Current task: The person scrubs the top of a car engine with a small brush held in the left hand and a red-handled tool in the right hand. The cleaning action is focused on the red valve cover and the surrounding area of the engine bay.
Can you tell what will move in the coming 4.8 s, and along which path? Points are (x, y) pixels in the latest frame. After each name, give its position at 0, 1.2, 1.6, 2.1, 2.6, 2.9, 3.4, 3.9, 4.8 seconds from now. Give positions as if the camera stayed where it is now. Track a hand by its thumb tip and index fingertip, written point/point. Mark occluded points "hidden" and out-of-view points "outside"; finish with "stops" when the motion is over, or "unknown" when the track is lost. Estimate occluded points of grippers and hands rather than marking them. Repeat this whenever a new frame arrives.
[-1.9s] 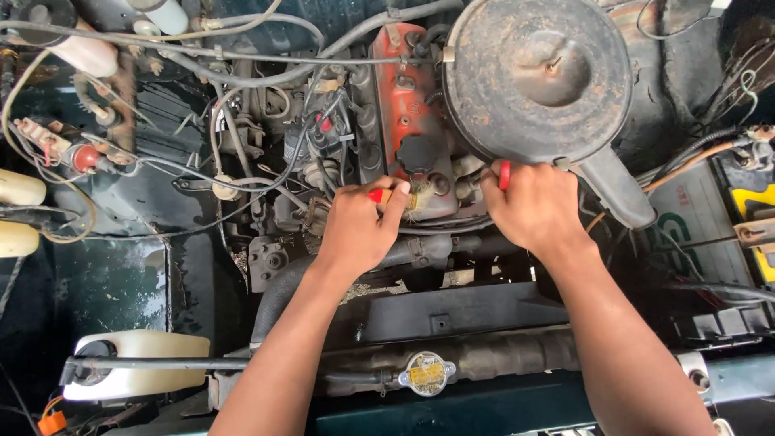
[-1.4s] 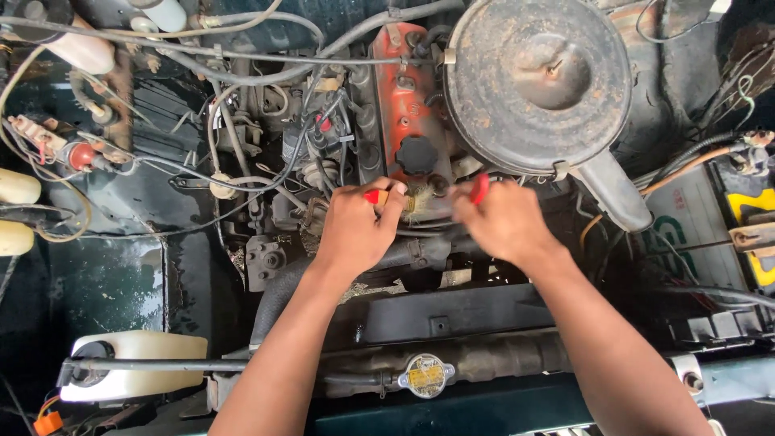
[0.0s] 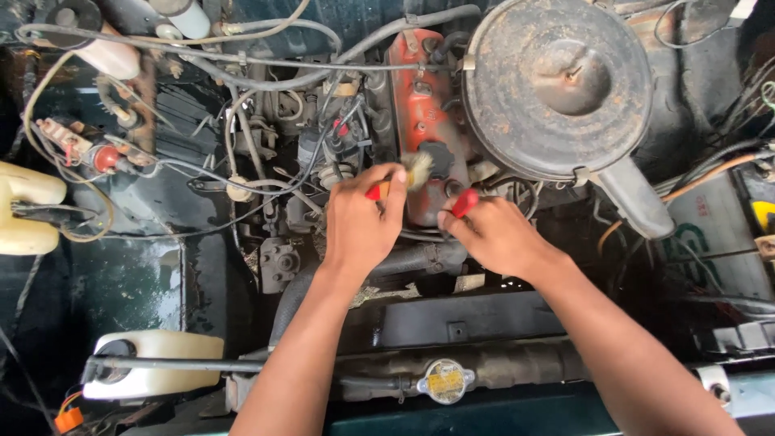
small paintbrush with red-tipped yellow handle: (387, 188) (411, 208) (394, 201) (380, 194) (387, 193) (391, 194) (391, 196) (391, 196) (401, 205)
red-handled scrubbing tool: (463, 203) (439, 234) (443, 225) (473, 192) (475, 175) (464, 190) (470, 182) (471, 185) (452, 200)
left hand: (398, 175)/(405, 172) (423, 197)/(417, 198) (412, 189)/(393, 217) (393, 180)/(381, 214) (402, 194)/(383, 217) (404, 191)/(388, 224) (408, 192)/(388, 228) (410, 197)/(392, 227) (419, 203)/(410, 211)
right hand: (448, 218)/(446, 225) (418, 239)/(433, 237) (424, 231)/(442, 237) (437, 202)/(439, 211) (464, 191)/(485, 201) (447, 206)/(463, 202) (468, 200)/(483, 206) (468, 205)/(482, 212) (453, 219)/(456, 208)

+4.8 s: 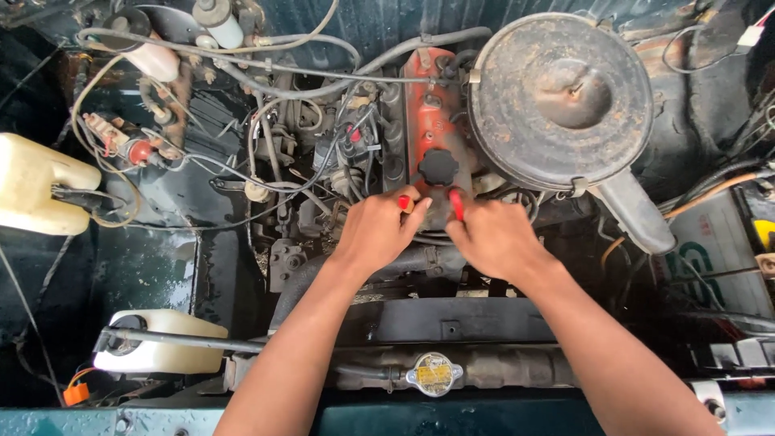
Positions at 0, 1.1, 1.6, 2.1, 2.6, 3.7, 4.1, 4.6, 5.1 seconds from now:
small paintbrush with red-tipped yellow handle: (407, 205) (402, 205) (405, 206) (407, 207) (406, 206) (404, 203) (392, 190) (383, 188) (381, 183)
red-handled scrubbing tool: (457, 205) (474, 215) (464, 221) (477, 203) (469, 219) (485, 219) (480, 233) (455, 253) (427, 269)
left hand: (423, 203)/(415, 212) (419, 202)/(396, 229) (416, 205)/(398, 228) (421, 207)/(403, 229) (419, 205)/(402, 228) (415, 195)/(403, 222) (408, 187)/(399, 199) (396, 191)/(404, 196) (390, 192)/(401, 195)
right hand: (456, 222)/(460, 213) (442, 215)/(449, 233) (439, 219)/(443, 244) (458, 212)/(473, 241) (444, 227)/(446, 242) (452, 215)/(453, 227) (448, 235)/(433, 244) (425, 252)/(406, 254) (389, 269)/(384, 277)

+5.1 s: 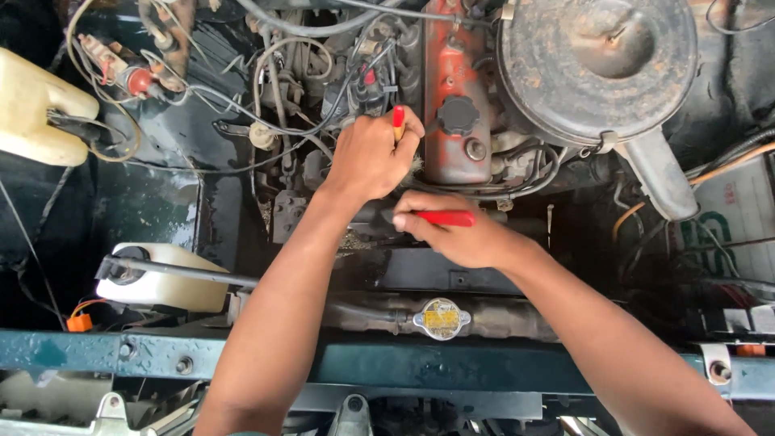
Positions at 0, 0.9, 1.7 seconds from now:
small paintbrush with red-tipped yellow handle: (397, 126) (412, 138) (424, 146)
red-handled scrubbing tool: (440, 218) (425, 245) (421, 245)
left hand: (407, 135)/(417, 141) (419, 146)/(412, 166) (427, 154)/(413, 174)
right hand: (401, 216)/(395, 225) (389, 248)/(379, 267) (387, 252)/(387, 281)

